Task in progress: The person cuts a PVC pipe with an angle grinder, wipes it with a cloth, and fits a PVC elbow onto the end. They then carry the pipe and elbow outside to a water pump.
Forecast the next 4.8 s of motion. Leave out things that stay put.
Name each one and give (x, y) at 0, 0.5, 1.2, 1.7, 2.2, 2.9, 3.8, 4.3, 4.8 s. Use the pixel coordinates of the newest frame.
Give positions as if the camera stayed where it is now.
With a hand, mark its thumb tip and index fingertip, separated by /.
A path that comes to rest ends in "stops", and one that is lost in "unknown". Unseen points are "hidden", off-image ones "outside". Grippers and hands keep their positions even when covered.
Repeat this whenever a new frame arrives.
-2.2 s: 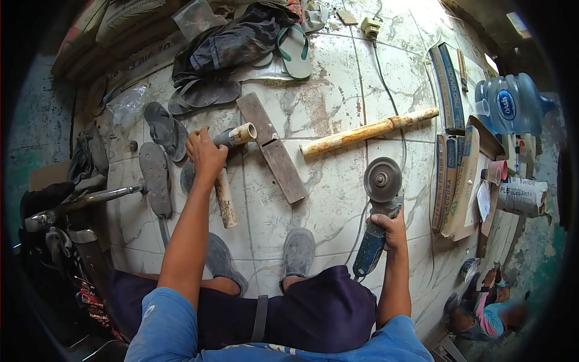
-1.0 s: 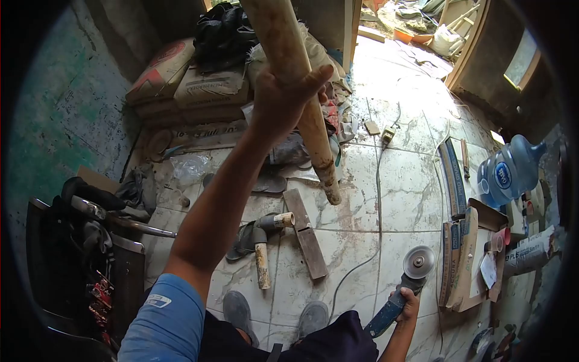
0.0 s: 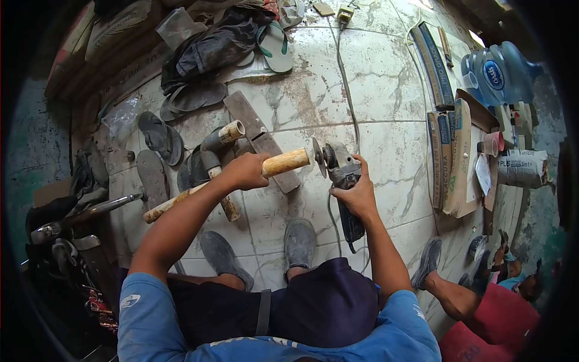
long stained PVC pipe: (226, 179) (224, 188) (219, 194) (218, 196) (218, 197) (220, 198) (221, 199) (222, 192) (223, 195)
blue angle grinder: (347, 195) (338, 191) (335, 193) (334, 192) (336, 191) (338, 192) (337, 192) (343, 187) (338, 186)
left hand: (264, 180)/(268, 165) (265, 186)/(269, 171) (264, 188)/(268, 172) (264, 189)/(269, 174) stops
right hand: (335, 189)/(353, 156) (327, 191)/(345, 157) (324, 192)/(344, 159) (323, 191)/(341, 159) (324, 191)/(341, 158) (326, 192)/(343, 158) (326, 193)/(342, 158) (331, 187)/(350, 152) (327, 187)/(345, 153)

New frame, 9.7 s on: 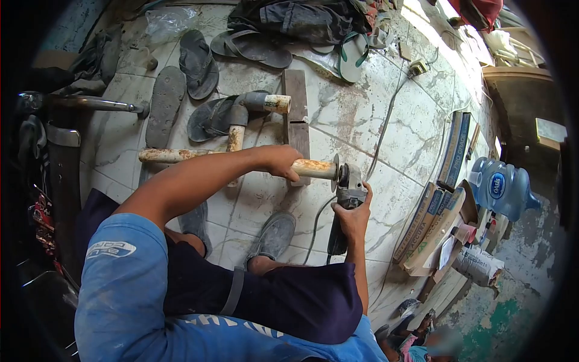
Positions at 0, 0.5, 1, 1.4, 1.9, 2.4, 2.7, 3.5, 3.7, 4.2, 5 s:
long stained PVC pipe: (235, 160) (236, 162) (235, 163) (237, 162) (248, 160) (241, 163) (235, 165) (235, 165) (242, 163) (262, 145) (291, 159)
blue angle grinder: (346, 207) (347, 208) (346, 208) (352, 209) (351, 208) (348, 208) (347, 208) (347, 206) (356, 210) (357, 198) (354, 192)
left hand: (294, 180)/(293, 167) (294, 182)/(294, 168) (295, 184)/(293, 169) (292, 183)/(292, 173) (295, 182)/(295, 171) (297, 184)/(293, 175) (297, 184)/(294, 175) (295, 184)/(294, 173) (296, 183)/(299, 171) (310, 141)/(300, 150) (341, 138)/(341, 137)
right hand: (336, 204)/(363, 183) (337, 204)/(364, 182) (336, 205)/(363, 183) (345, 204)/(372, 185) (341, 205)/(366, 181) (338, 205)/(365, 182) (337, 205)/(363, 183) (337, 205)/(364, 183) (346, 205)/(375, 186) (387, 191)/(357, 183) (354, 184)/(355, 173)

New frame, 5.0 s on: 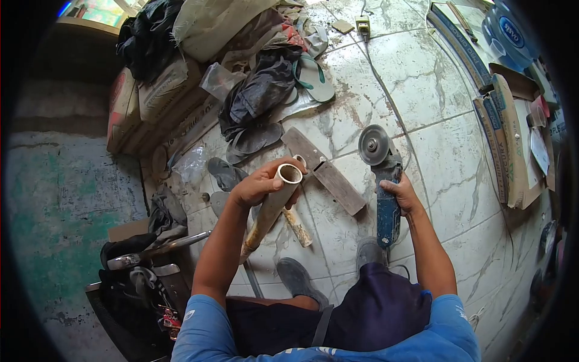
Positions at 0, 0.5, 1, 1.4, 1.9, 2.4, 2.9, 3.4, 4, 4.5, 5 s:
long stained PVC pipe: (265, 220) (266, 218) (238, 221) (193, 219) (161, 243) (150, 249) (164, 235) (264, 171) (275, 180) (214, 221) (221, 210)
blue angle grinder: (386, 187) (369, 172) (361, 168) (352, 159) (351, 158) (354, 158) (307, 189) stops
left hand: (280, 184)/(304, 172) (299, 196)/(303, 167) (262, 206)/(256, 178) (206, 182)/(192, 173) (140, 184)/(132, 175) (116, 191)/(115, 172) (41, 184)/(54, 128) (86, 119)/(93, 110) (128, 116)/(132, 119) (74, 138)/(102, 92) (91, 114)/(123, 92)
right hand: (380, 181)/(382, 168) (363, 169)/(364, 159) (351, 164)/(355, 151) (344, 158)/(352, 139) (343, 163)/(353, 141) (345, 163)/(360, 141) (218, 249)/(217, 197) (256, 208)/(259, 175) (282, 222)/(262, 181) (287, 235)/(255, 201) (265, 229)/(253, 193)

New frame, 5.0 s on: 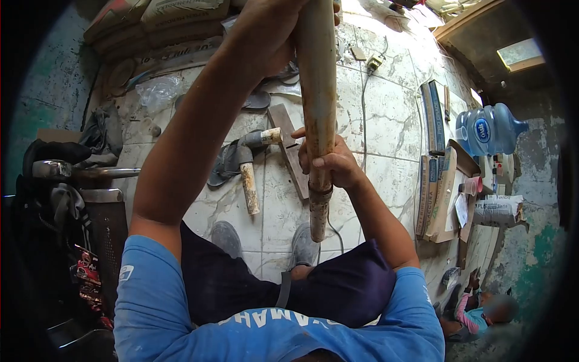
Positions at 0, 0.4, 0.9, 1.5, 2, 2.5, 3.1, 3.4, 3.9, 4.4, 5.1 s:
long stained PVC pipe: (320, 131) (326, 127) (341, 122) (341, 117) (347, 116) (345, 116) (351, 124) (285, 115) (296, 36) (204, 108) (278, 74)
left hand: outside outside outside outside outside (299, 9)/(301, 6) (344, 39)/(370, 10) (402, 12)/outside (337, 84)/(345, 16) (230, 131)/(259, 113) (292, 115)/(311, 81)
right hand: (320, 166)/(294, 135) (318, 153)/(317, 129) (332, 139)/(340, 118) (330, 139)/(336, 122) (340, 133)/(349, 112) (338, 135)/(348, 113) (333, 141)/(346, 120) (344, 161)/(336, 114) outside outside (360, 50)/(365, 40)

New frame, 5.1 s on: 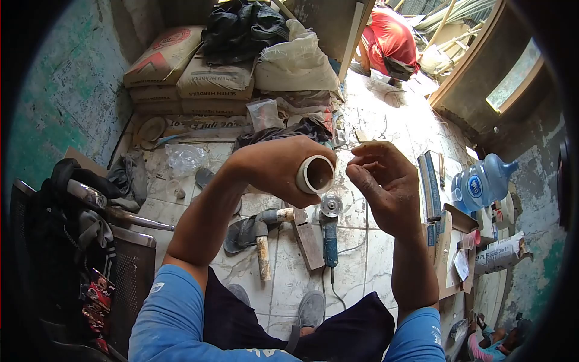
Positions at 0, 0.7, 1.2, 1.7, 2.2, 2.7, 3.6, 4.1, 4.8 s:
long stained PVC pipe: (303, 179) (303, 149) (245, 165) (263, 147) (290, 161) (330, 97) (421, 82) (457, 86) (450, 110)
left hand: (311, 206)/(323, 184) (322, 164)/(323, 131) (163, 50)/(165, 62) (174, 73)/(178, 84) (203, 95)/(210, 105) (245, 129)/(252, 129) (343, 163)/(354, 171) (354, 163)/(360, 170) (363, 170)/(369, 173)
right hand: (350, 169)/(355, 158) (339, 169)/(346, 142) (294, 227)/(299, 187) (321, 204)/(327, 186) (351, 212)/(347, 197) (384, 151)/(396, 146) (383, 118)/(393, 117) (416, 113)/(423, 109) (427, 115)/(431, 109)

